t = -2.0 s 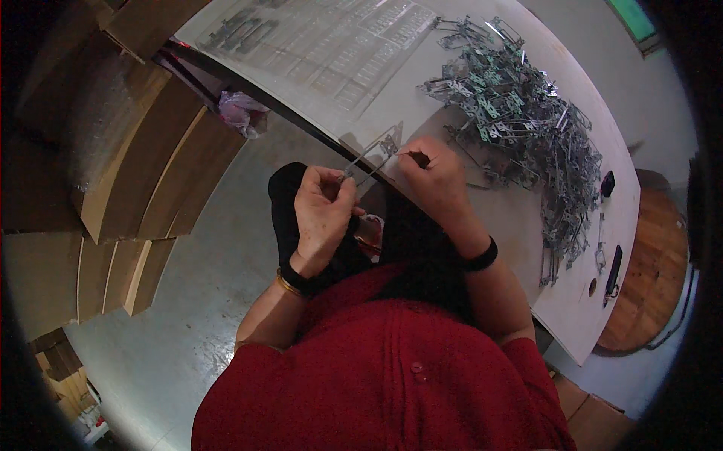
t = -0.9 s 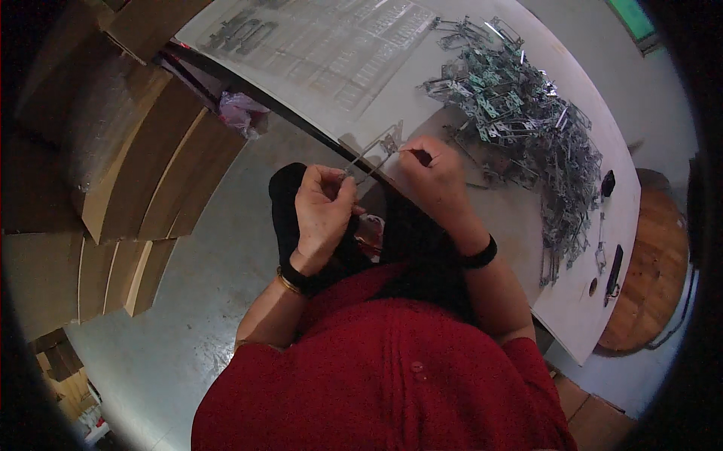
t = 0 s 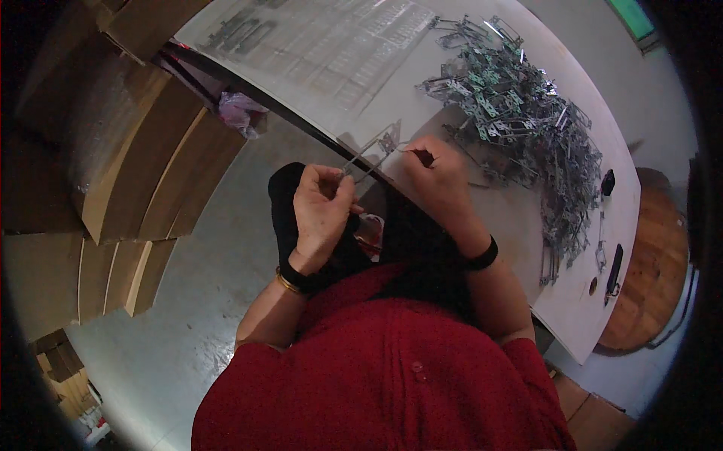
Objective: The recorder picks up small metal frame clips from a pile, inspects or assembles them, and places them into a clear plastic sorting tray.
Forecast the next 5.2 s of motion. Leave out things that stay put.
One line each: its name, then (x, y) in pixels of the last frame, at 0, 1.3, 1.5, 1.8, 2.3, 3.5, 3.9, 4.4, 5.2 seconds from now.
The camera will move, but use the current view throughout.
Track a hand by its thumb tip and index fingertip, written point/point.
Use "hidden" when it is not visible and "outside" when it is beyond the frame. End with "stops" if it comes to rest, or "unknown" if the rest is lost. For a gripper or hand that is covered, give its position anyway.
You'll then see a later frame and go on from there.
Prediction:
metal frame clip: (368, 156) (369, 156) (369, 156) (368, 158) (392, 170) (397, 158) (402, 161) (325, 62) outside
thin metal pick tool: (402, 150) (400, 150) (404, 154) (408, 152) (419, 157) (427, 173) (431, 172) (416, 153) hidden
left hand: (349, 176)/(339, 174) (350, 176)/(340, 174) (349, 177)/(339, 174) (347, 179)/(339, 176) (368, 183)/(362, 179) (366, 179)/(364, 140) (362, 170)/(365, 158) (287, 80)/(288, 75) outside
right hand: (412, 155)/(413, 155) (407, 154)/(411, 154) (409, 157)/(412, 156) (412, 156)/(413, 151) (421, 162)/(420, 158) (436, 175)/(438, 168) (439, 174)/(441, 170) (429, 156)/(428, 152) (433, 189)/(430, 189)

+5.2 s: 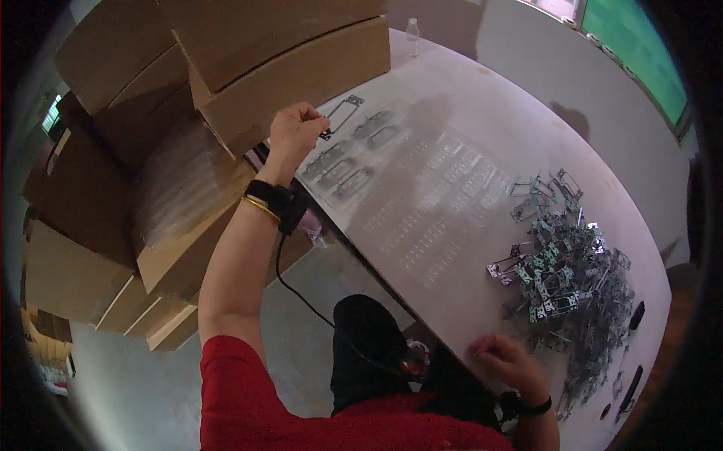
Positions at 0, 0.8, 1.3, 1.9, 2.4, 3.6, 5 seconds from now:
metal frame clip: (341, 116) (382, 122) (384, 121) (374, 125) stops
metal frame clip: (521, 360) (521, 360) (521, 360) (521, 360) (521, 360) (521, 360) (512, 340)
left hand: (325, 121)/(321, 124) (372, 118)/(367, 119) (371, 124)/(367, 127) (341, 89)/(337, 93) (282, 141)/(289, 139) outside (498, 350)/(504, 332)
right hand: (481, 355)/(478, 354) (476, 361)/(475, 359) (475, 364)/(475, 362) (475, 362)/(473, 361) (476, 356)/(477, 357) (477, 388)/(479, 385) (467, 393)/(467, 391)

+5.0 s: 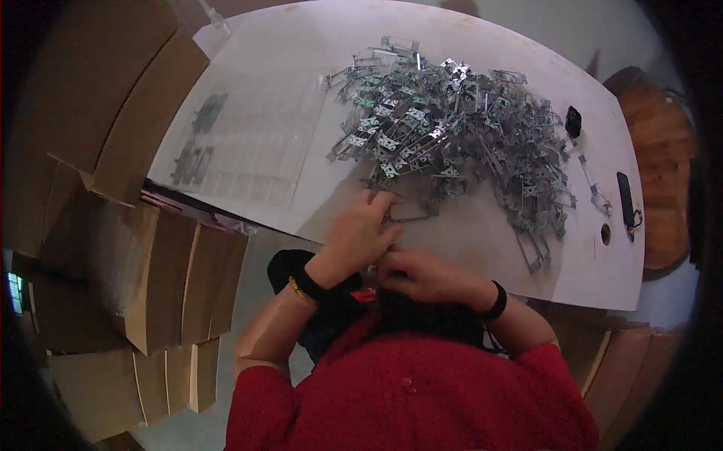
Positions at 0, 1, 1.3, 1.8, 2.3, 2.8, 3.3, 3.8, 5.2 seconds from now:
metal frame clip: (411, 210) (314, 226) (312, 237) (313, 240) (313, 241) (310, 243) (312, 238) stops
thin metal pick tool: hidden (365, 229) (326, 220) (318, 222) (311, 224) (309, 227) (319, 220) stops
left hand: (395, 226)/(389, 205) (304, 247)/(303, 244) (299, 257)/(300, 254) (309, 254)/(306, 255) stops
right hand: (386, 283)/(387, 281) (376, 234)/(378, 229) (340, 223)/(337, 219) (328, 219)/(323, 216) (322, 221)/(317, 217) (324, 228)/(313, 223) (333, 220)/(323, 216) (331, 222)/(318, 217) (326, 216)/(321, 215)

